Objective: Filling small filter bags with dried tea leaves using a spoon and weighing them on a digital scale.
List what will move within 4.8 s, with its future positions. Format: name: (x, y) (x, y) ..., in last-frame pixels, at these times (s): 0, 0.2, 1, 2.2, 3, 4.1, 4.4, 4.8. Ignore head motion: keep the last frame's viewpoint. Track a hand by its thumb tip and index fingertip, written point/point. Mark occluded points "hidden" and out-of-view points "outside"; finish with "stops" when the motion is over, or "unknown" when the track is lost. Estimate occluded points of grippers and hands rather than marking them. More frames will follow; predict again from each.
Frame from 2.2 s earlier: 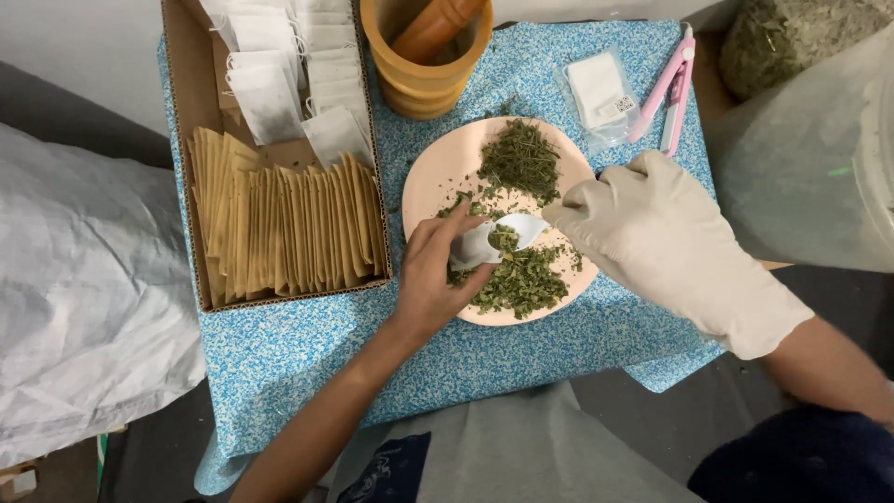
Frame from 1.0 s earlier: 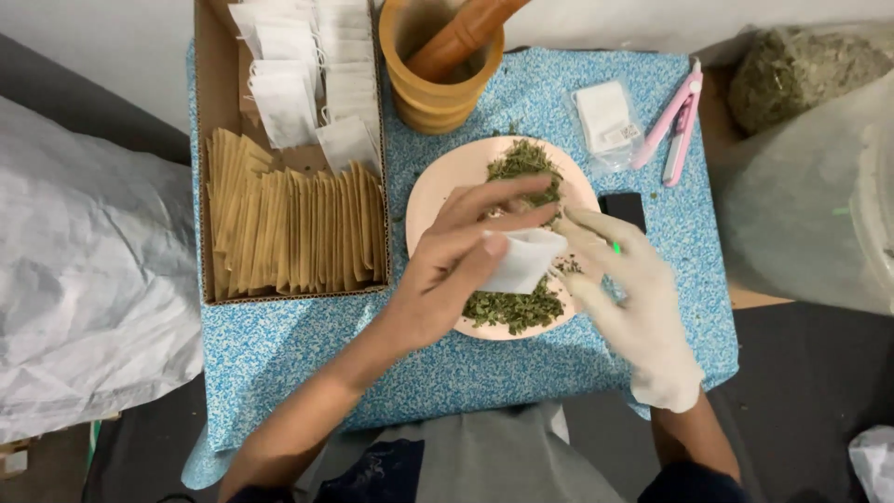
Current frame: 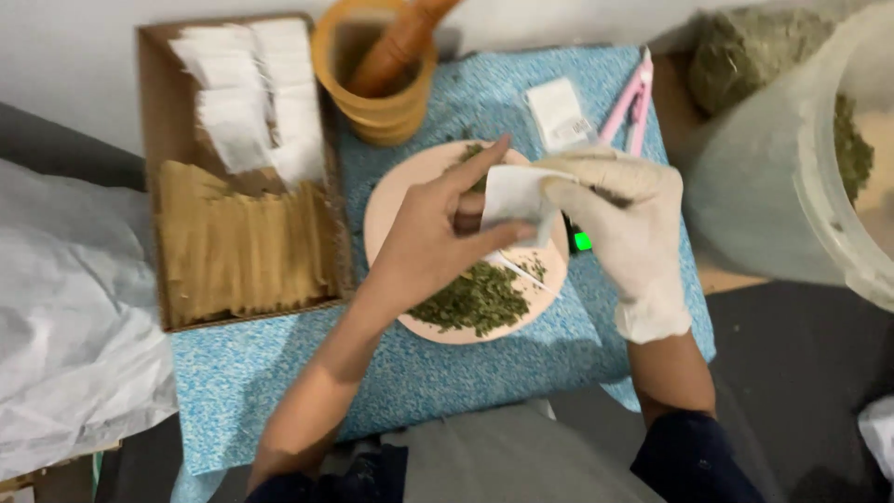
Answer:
white filter bag with tea leaves: (520, 204) (560, 196) (597, 176) (584, 197) stops
left hand: (528, 234)/(506, 134) (575, 205)/(579, 155) (615, 203)/(609, 181) (569, 174)/(570, 170) (570, 168)/(561, 172) (563, 169)/(545, 177) (565, 174)/(549, 180) (569, 171)/(552, 177)
right hand: (546, 182)/(538, 163) (582, 175)/(579, 166) (616, 154)/(616, 152) (599, 169)/(600, 156) (608, 157)/(605, 159) (630, 150)/(629, 147) (626, 153)/(625, 149) (624, 156)/(622, 152)

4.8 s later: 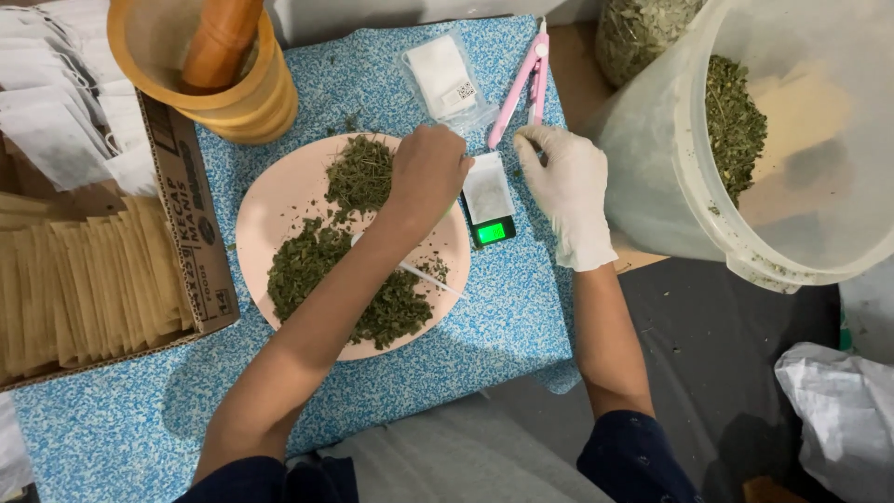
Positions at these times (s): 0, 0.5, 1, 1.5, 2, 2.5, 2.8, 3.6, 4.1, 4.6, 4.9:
white filter bag with tea leaves: (486, 189) (488, 187) (285, 194) outside (62, 121) (96, 147) (124, 147) (49, 160) stops
clear plastic pack of filter bags: (443, 80) (443, 80) (443, 80) (443, 80) (443, 80) (443, 80) (443, 80) (443, 80) (441, 62) (459, 58) (440, 80)
left hand: (467, 161)/(452, 169) (472, 158)/(465, 161) (220, 193)/(196, 196) outside (68, 130)/(48, 113) (43, 121)/(60, 130) (49, 111)/(83, 114) (436, 124)/(443, 105) (457, 88)/(454, 91) (449, 48)/(453, 52) (445, 57)/(455, 16)
right hand: (519, 143)/(518, 138) (508, 137)/(511, 129) (312, 181)/(291, 162) outside outside/(14, 115) (41, 121)/(67, 88) (30, 103)/outside (477, 146)/(470, 125) (480, 113)/(472, 104) (460, 84)/(448, 93) (447, 89)/(439, 95)

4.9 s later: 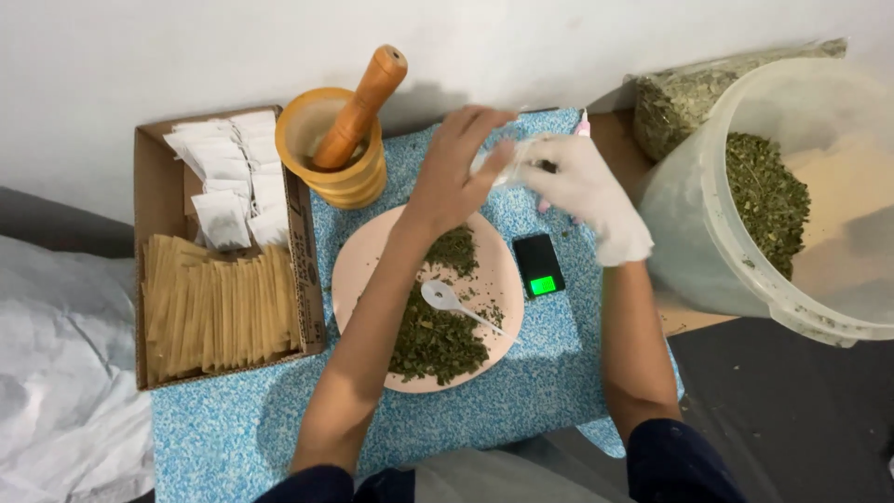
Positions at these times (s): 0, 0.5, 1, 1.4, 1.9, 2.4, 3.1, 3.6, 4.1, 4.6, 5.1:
clear plastic pack of filter bags: (506, 161) (517, 187) (526, 191) (527, 195) (530, 196) (541, 194) (535, 194) stops
empty white filter bag: hidden hidden hidden hidden hidden hidden hidden hidden hidden (552, 208) (554, 177)
left hand: (513, 145)/(520, 118) (497, 210)/(533, 164) (481, 202)/(529, 156) (489, 200)/(531, 159) (476, 194)/(528, 152) (487, 186)/(533, 146) (506, 198)/(529, 152) (495, 201)/(527, 156) (491, 201)/(528, 157) (482, 205)/(524, 162) (516, 220)/(531, 158)
right hand: (512, 167)/(505, 171) (522, 205)/(523, 191) (537, 205)/(525, 184) (550, 207)/(535, 185) (558, 203)/(552, 201) (525, 207)/(536, 166) (540, 207)/(534, 167) (541, 206)/(534, 181) (555, 211)/(558, 208) (563, 207)/(568, 202) (560, 194)/(567, 145)

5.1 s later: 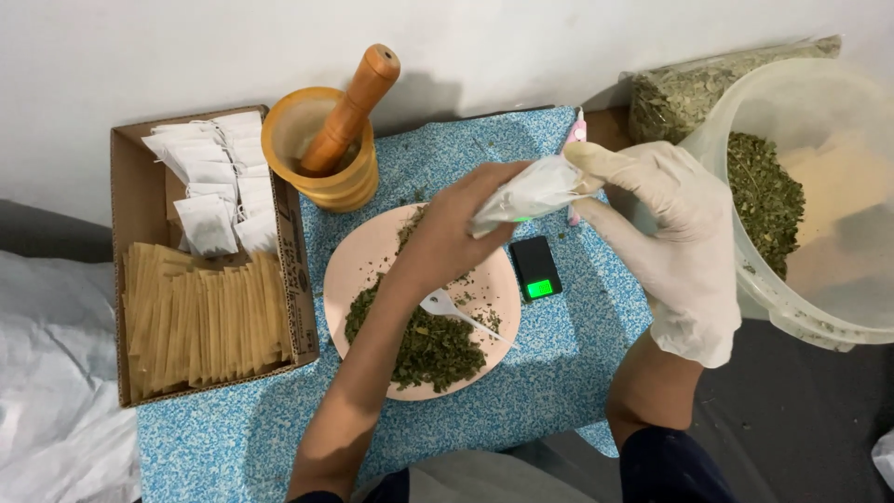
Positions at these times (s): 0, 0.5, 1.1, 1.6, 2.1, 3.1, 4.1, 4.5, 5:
clear plastic pack of filter bags: (527, 194) (534, 207) (509, 158) (507, 173) stops
empty white filter bag: (559, 184) (562, 198) (644, 164) (391, 253) (377, 350) (375, 366) (336, 305) (373, 280) (337, 286)
left hand: (515, 225)/(531, 161) (518, 224)/(538, 187) (524, 164)/(497, 130) (392, 296)/(372, 290) (374, 384)/(365, 378) (363, 363)/(367, 344) (350, 293)/(289, 311) (291, 342)/(279, 281) (290, 300)/(267, 290)
right hand: (564, 202)/(573, 152) (582, 195)/(616, 131) (706, 152)/(773, 100) (429, 267)/(436, 272) (377, 382)/(392, 356) (396, 342)/(390, 331) (348, 309)/(322, 313) (404, 270)/(401, 276) (382, 301)/(394, 270)

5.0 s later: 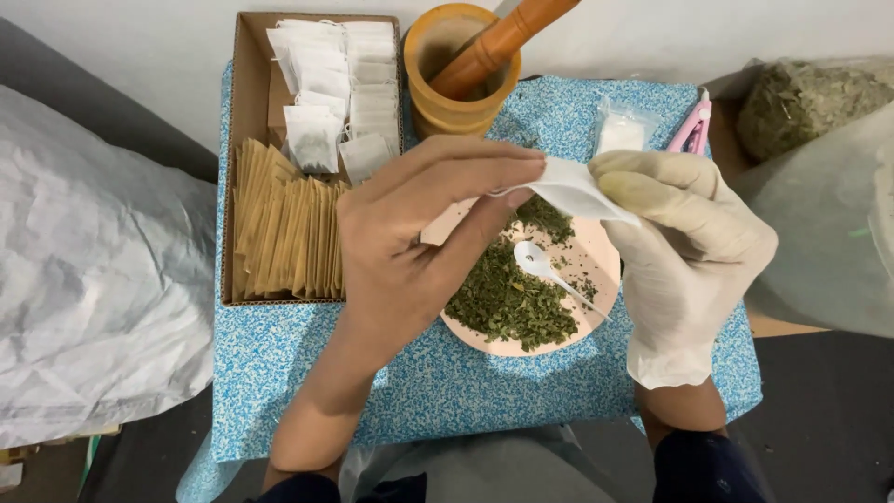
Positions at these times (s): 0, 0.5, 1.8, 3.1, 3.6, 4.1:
empty white filter bag: (573, 190) (580, 208) (591, 219) (581, 211) (583, 216) (575, 209)
left hand: (527, 194)/(532, 171) (552, 219)/(572, 205) (556, 232)/(581, 216) (558, 219)/(563, 209) (566, 229)/(575, 210) (560, 223)/(565, 199)
right hand: (602, 220)/(617, 189) (576, 214)/(592, 194) (592, 239)/(615, 218) (587, 215)/(605, 207) (576, 212)/(589, 213) (577, 216)/(598, 205)

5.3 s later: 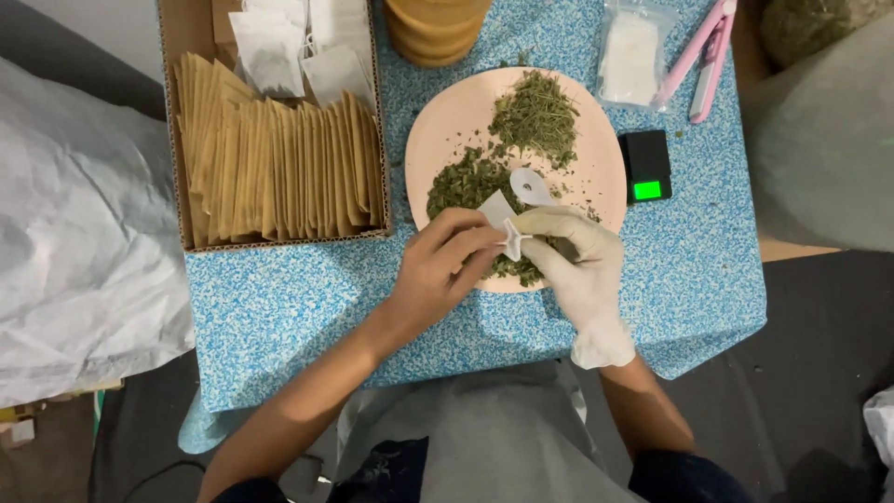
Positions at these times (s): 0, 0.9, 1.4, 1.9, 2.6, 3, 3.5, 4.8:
white plastic spoon: (541, 196) (541, 196) (541, 196) (541, 196) (541, 196) (541, 196) (541, 196) (620, 219)
empty white filter bag: (503, 224) (502, 224) (493, 219) (493, 228) (476, 236) (496, 262) (506, 285) (486, 245)
left hand: (500, 239)/(510, 233) (486, 237)/(484, 244) (485, 237)/(492, 204) (479, 228)/(487, 202) (466, 227)/(474, 234) (496, 258)/(493, 231) (525, 312)/(527, 238) (505, 273)/(491, 213)
right hand: (514, 240)/(515, 225) (484, 257)/(509, 236) (495, 250)/(494, 247) (482, 263)/(475, 258) (513, 238)/(501, 199) (527, 227)/(517, 226) (515, 228)/(497, 221) (647, 229)/(653, 224)

